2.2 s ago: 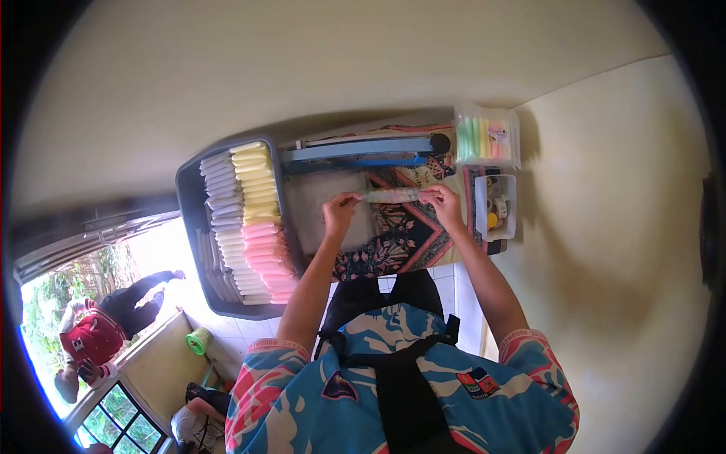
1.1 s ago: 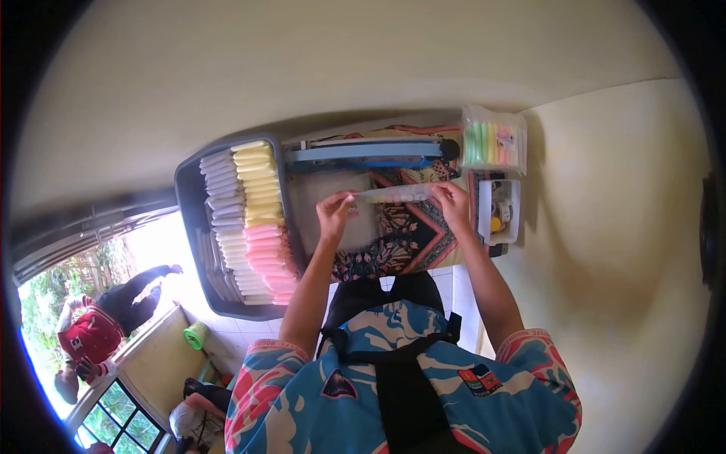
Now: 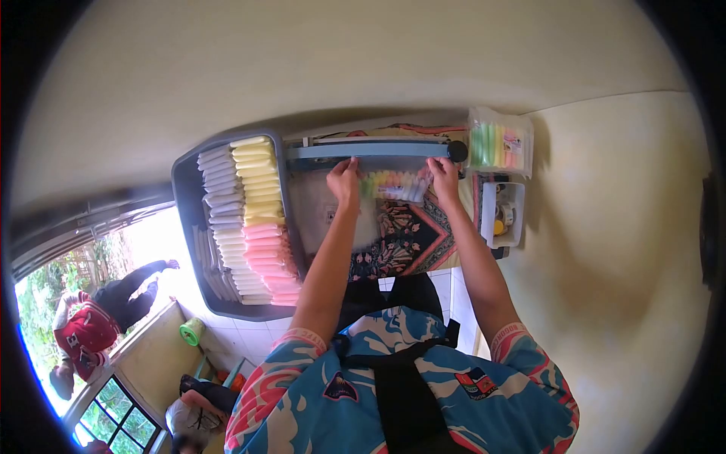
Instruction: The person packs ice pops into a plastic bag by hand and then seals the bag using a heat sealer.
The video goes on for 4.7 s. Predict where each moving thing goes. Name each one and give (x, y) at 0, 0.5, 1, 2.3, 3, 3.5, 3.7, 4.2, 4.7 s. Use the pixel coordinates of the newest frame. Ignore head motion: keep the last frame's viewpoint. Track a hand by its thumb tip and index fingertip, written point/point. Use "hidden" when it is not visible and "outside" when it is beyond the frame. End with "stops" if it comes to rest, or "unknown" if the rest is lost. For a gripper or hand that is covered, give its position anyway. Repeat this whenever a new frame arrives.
left hand: (354, 159)/(356, 161) (350, 152)/(347, 151) (350, 146)/(346, 147) (345, 146)/(338, 144) stops
right hand: (429, 159)/(426, 162) (426, 152)/(425, 151) (424, 153)/(428, 152) (417, 152)/(420, 156) (417, 144)/(424, 143) (421, 145)/(428, 147) (418, 145)/(426, 146) (413, 146)/(424, 144) (415, 148)/(419, 143)

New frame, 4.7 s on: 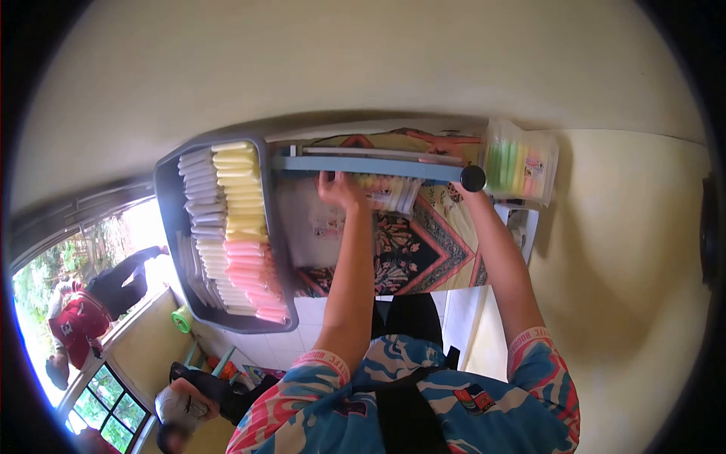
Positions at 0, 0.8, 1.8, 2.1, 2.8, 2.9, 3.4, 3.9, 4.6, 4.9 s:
left hand: (339, 158)/(331, 154) (338, 160)/(329, 156) (334, 161)/(323, 169) (336, 161)/(326, 167) (335, 161)/(326, 159) (335, 160)/(327, 159) (337, 161)/(329, 162) (324, 165)/(318, 164) (348, 141)/(353, 138) (352, 152)/(350, 150)
right hand: (422, 163)/(427, 157) (417, 154)/(396, 149) (418, 164)/(387, 146) (420, 162)/(391, 152) (416, 164)/(392, 164) stops

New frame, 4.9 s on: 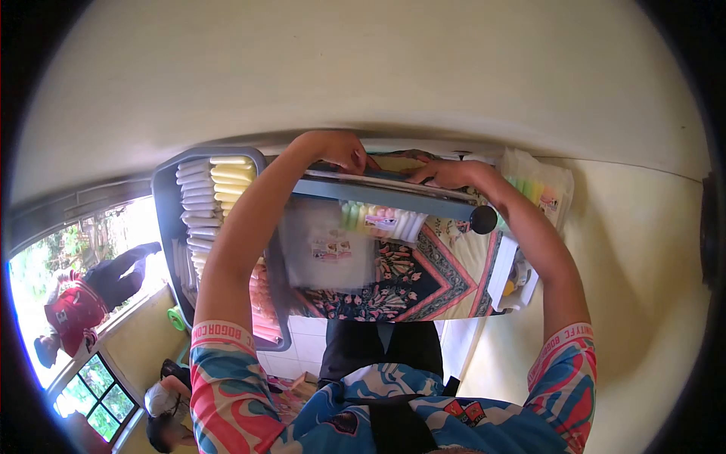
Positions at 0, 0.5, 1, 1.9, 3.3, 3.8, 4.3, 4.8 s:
left hand: (357, 176)/(355, 173) (344, 176)/(350, 173) (349, 178)/(349, 172) (348, 180)/(366, 184) (354, 174)/(406, 188) (375, 177)/(405, 186) (384, 179)/(389, 177) (405, 185)/(374, 174)
right hand: (424, 190)/(403, 187) (427, 188)/(400, 184) (430, 190)/(404, 183) (426, 193)/(403, 184) (427, 191)/(413, 184) (425, 192)/(414, 186) (428, 189)/(413, 179) (437, 182)/(434, 172)

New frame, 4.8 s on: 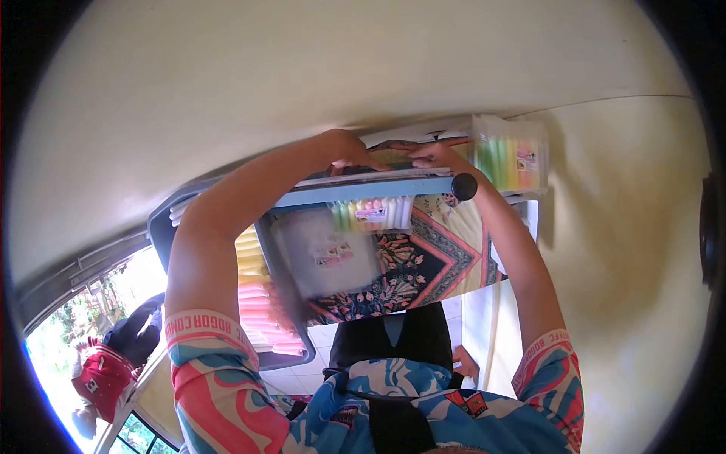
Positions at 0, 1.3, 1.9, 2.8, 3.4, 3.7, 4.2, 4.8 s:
blue heat sealer arm with black knob: (370, 190) (371, 189) (372, 189) (369, 189) (357, 190) stops
left hand: (385, 174)/(354, 172) (336, 172)/(385, 172) (335, 172)/(388, 172) (352, 159)/(378, 151) (354, 244)/(357, 238) (349, 233)/(327, 220) (358, 230)/(344, 207) (356, 233)/(358, 208)
right hand: (414, 165)/(410, 156) (444, 168)/(444, 154) (445, 170)/(445, 154) (444, 170)/(443, 155) stops

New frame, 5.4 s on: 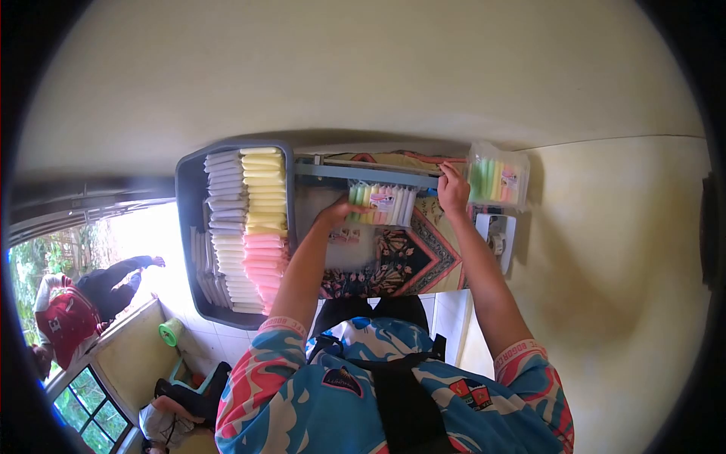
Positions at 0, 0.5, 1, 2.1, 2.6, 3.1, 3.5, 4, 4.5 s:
right hand: (445, 174)/(443, 165) (446, 174)/(443, 164) (446, 175)/(443, 165) (446, 174)/(444, 167) (445, 174)/(444, 168) (446, 174)/(444, 168) (446, 173)/(445, 168) (448, 170)/(450, 164) (475, 201)/(480, 194)

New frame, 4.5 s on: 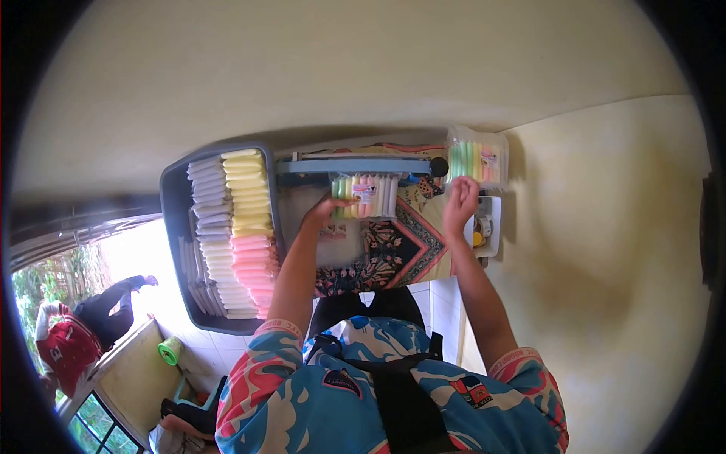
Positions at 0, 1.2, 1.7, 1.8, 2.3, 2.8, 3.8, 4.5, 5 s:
clear plastic bag of colorful ice pops: (364, 195) (364, 195) (364, 195) (364, 194) (362, 196) (359, 197) (367, 209) (371, 213) (400, 218)
left hand: (350, 204)/(355, 197) (351, 202)/(358, 196) (350, 202)/(358, 197) (350, 202)/(357, 197) (341, 208)/(349, 200) (337, 210)/(344, 200) (343, 209)/(345, 206) (358, 224)/(355, 209) (375, 226)/(374, 209)
right hand: (456, 182)/(461, 174) (398, 171)/(399, 177) (397, 171)/(398, 173) (395, 171)/(397, 171) (393, 174)/(391, 174) (391, 182)/(389, 187) (400, 206)/(397, 206) (392, 223)/(397, 207) (421, 233)/(417, 215)

